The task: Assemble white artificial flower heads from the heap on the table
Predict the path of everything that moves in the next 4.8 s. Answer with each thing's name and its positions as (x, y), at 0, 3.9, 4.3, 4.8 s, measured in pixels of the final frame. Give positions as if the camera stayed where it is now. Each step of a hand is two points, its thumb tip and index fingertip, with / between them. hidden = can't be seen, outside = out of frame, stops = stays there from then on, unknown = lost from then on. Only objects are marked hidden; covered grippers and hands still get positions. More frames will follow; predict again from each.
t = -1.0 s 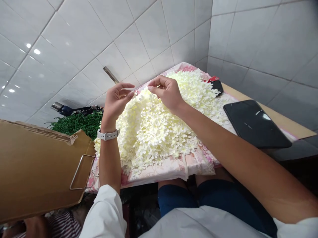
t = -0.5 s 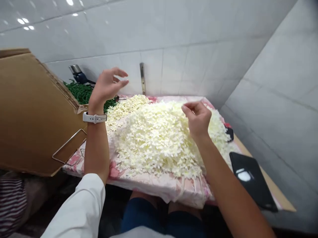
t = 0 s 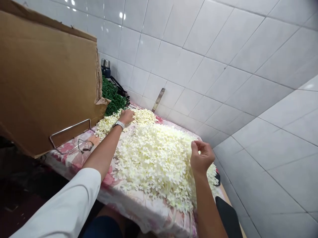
black smartphone: (229, 218) outside outside outside
right hand: (193, 142)/(194, 143) outside outside outside

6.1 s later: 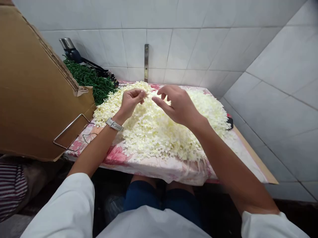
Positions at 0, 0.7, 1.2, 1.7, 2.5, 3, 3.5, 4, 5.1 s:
small stack of white fabric flowers: (147, 95) (142, 93) (146, 92) (147, 95) (142, 92) (142, 95) (143, 92) (143, 90) (145, 93)
left hand: (147, 93)/(144, 94) (144, 91)/(140, 98) (144, 90)/(143, 98) (148, 95)/(146, 106) (141, 90)/(139, 101) (145, 93)/(142, 107) (146, 93)/(146, 105) (143, 91)/(145, 106) (143, 92)/(145, 110)
right hand: (154, 100)/(159, 101) (144, 94)/(150, 101) (145, 94)/(151, 96) (148, 95)/(156, 98) (143, 101)/(146, 94) (141, 100)/(143, 98) (143, 91)/(148, 96) (140, 101)/(147, 98) (141, 96)/(154, 102)

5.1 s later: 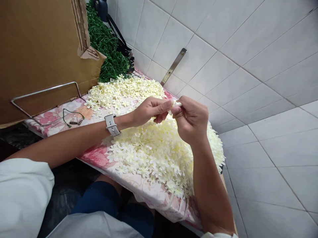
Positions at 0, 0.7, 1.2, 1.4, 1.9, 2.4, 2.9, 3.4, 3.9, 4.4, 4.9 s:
small stack of white fabric flowers: (176, 104) (173, 105) (179, 110) (186, 107) (176, 104) (170, 106) (190, 103) (172, 109) (173, 101) (171, 104) (173, 110)
left hand: (178, 102)/(160, 121) (178, 103)/(162, 121) (181, 114)/(164, 128) (180, 106)/(162, 123) (177, 103)/(168, 115) (179, 112)/(165, 118) (174, 95)/(171, 117) (178, 98)/(163, 119) (176, 95)/(172, 108) (175, 92)/(172, 118) (180, 102)/(169, 122)
right hand: (170, 105)/(179, 119) (161, 120)/(170, 106) (167, 112)/(177, 119) (171, 108)/(179, 114) (167, 115)/(166, 107) (171, 108)/(164, 107) (187, 102)/(184, 114) (161, 115)/(175, 117) (168, 110)/(173, 102) (172, 110)/(170, 104) (173, 110)/(172, 119)

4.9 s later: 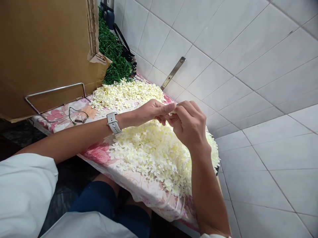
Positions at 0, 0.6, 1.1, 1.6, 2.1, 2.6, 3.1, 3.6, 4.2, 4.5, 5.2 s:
small stack of white fabric flowers: (172, 111) (172, 107) (169, 107) (176, 106) (277, 96) (264, 96) (249, 91) (242, 91) (236, 97) (234, 94) (255, 97)
left hand: (179, 104)/(168, 123) (174, 102)/(163, 114) (176, 113)/(162, 116) (176, 104)/(170, 107) (272, 107)/(263, 88) (272, 95)/(259, 89) (251, 95)/(242, 84) (243, 83)/(244, 88) (235, 87)/(237, 91) (233, 82)/(235, 84) (256, 93)/(239, 98)
right hand: (173, 111)/(172, 120) (169, 113)/(168, 103) (177, 110)/(167, 115) (174, 109)/(175, 108) (268, 111)/(273, 88) (265, 102)/(255, 92) (258, 97)/(244, 88) (247, 90)/(240, 96) (251, 93)/(241, 103) (276, 88)/(256, 95) (279, 100)/(258, 97)

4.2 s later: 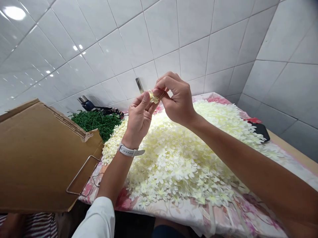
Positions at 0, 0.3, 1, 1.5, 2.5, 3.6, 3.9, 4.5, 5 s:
left hand: (148, 91)/(149, 94) (144, 90)/(146, 90) (150, 91)/(154, 96) (152, 92)/(154, 99) (156, 95)/(154, 100) (149, 92)/(147, 98) (151, 93)/(149, 98) (158, 98)/(155, 103) (152, 95)/(152, 98)
right hand: (156, 88)/(159, 98) (155, 79)/(162, 84) (151, 93)/(160, 87) (154, 86)/(161, 90) (149, 95)/(163, 90) (154, 85)/(162, 88) (147, 96)/(153, 90) (153, 97)/(163, 93) (148, 96)/(157, 89)

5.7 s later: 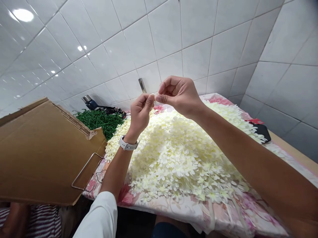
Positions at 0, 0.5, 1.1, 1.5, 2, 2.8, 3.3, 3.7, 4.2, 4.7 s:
small stack of white fabric flowers: (155, 97) (154, 94) (144, 97) (142, 101) (137, 95) (144, 99) (141, 101) (143, 107) (142, 107) (139, 99)
left hand: (154, 95)/(155, 104) (152, 95)/(150, 99) (150, 102)/(148, 100) (149, 109)/(144, 105) (139, 102)/(135, 99) (147, 110)/(138, 105) (150, 110)/(147, 95) (152, 120)/(143, 111) (149, 113)/(144, 107) (147, 108)/(135, 97)
right hand: (152, 103)/(161, 93) (150, 98)/(159, 92) (145, 96)/(148, 99) (143, 97)/(147, 100) (143, 104)/(141, 91) (144, 104)/(153, 84) (140, 110)/(148, 91) (141, 120)/(153, 100) (142, 124)/(153, 101) (142, 109)/(151, 91)

